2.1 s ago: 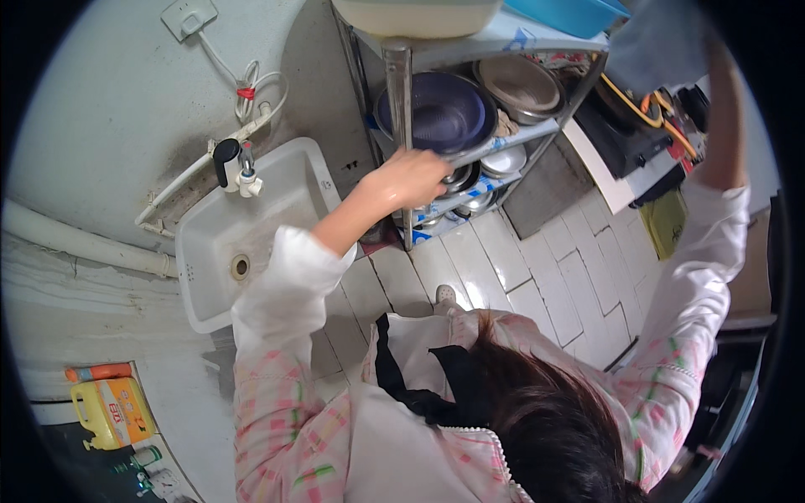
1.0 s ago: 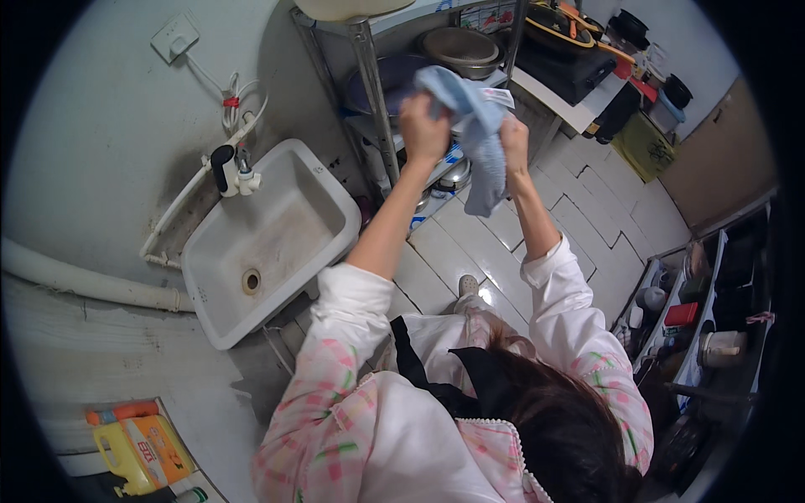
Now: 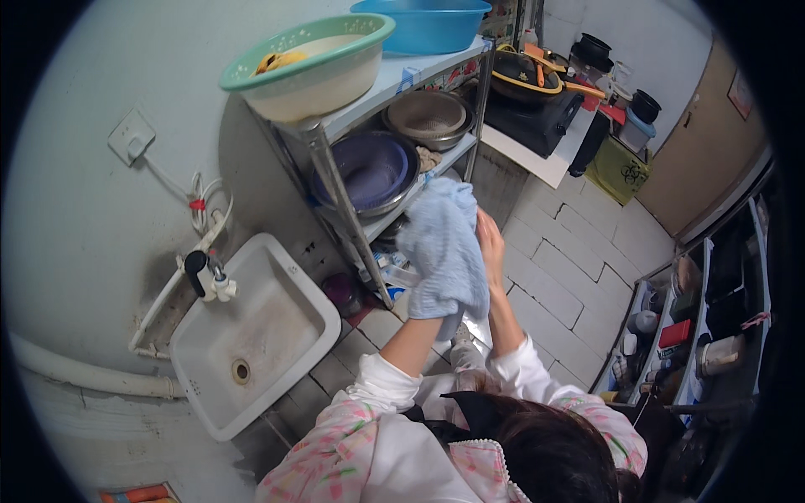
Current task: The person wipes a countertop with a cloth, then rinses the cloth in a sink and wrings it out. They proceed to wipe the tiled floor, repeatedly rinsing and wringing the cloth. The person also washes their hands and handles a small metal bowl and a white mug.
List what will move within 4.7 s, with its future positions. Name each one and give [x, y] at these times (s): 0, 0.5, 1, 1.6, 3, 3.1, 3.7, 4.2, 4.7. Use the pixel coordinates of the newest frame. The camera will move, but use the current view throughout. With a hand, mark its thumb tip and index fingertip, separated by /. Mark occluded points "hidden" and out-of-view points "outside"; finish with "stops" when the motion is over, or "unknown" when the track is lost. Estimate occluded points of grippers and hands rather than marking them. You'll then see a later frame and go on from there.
light blue towel: [444, 251] [553, 126] outside hidden hidden hidden hidden hidden hidden
left hand: [469, 228]/[459, 208] [525, 196]/[521, 167] [521, 184]/[516, 173] [598, 313]/[601, 304] outside outside outside outside outside
right hand: [483, 218]/[470, 205] [590, 73]/[574, 62] outside [640, 290]/[641, 287] outside outside outside outside outside

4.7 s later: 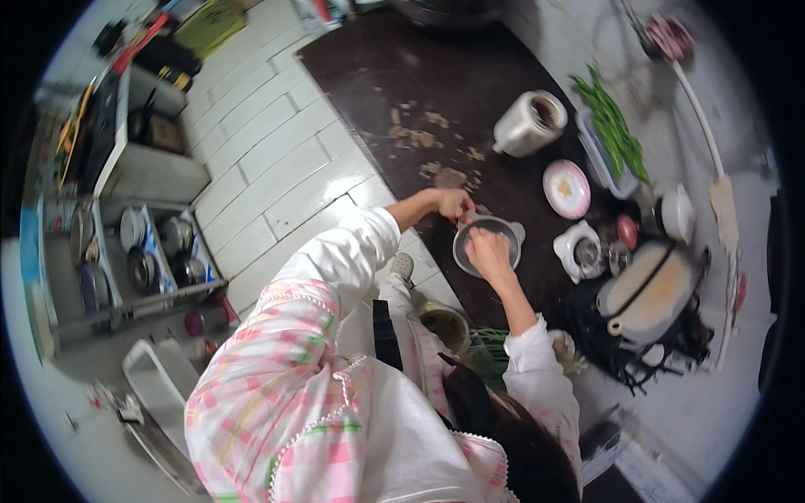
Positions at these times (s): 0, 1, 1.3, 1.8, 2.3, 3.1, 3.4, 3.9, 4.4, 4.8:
small metal bowl: [487, 246] [166, 399] [175, 436] [176, 442] [163, 341] [166, 186] [157, 159] [146, 118] [140, 56] [150, 13]
white insulated mug: [530, 123] [530, 123] [530, 123] [530, 123] [530, 123] [531, 135] [523, 137] [346, 29] outside outside
small metal spoon: hidden [155, 337] [175, 320] [209, 307] [154, 343] [176, 203] [165, 179] [159, 138] [152, 71] [159, 28]
left hand: [470, 225]/[470, 224] [189, 401]/[192, 399] [192, 442]/[195, 442] [191, 444]/[191, 444] [171, 355]/[175, 361] [158, 230]/[163, 226] [148, 205]/[151, 201] [140, 158]/[142, 159] [136, 88]/[136, 88] [142, 40]/[142, 41]
right hand: [472, 241]/[474, 237] [155, 336]/[158, 333] [173, 313]/[177, 311] [207, 302]/[211, 301] [158, 333]/[157, 327] [535, 147]/[522, 152] [536, 161]/[520, 159] [381, 37]/[362, 53] outside outside

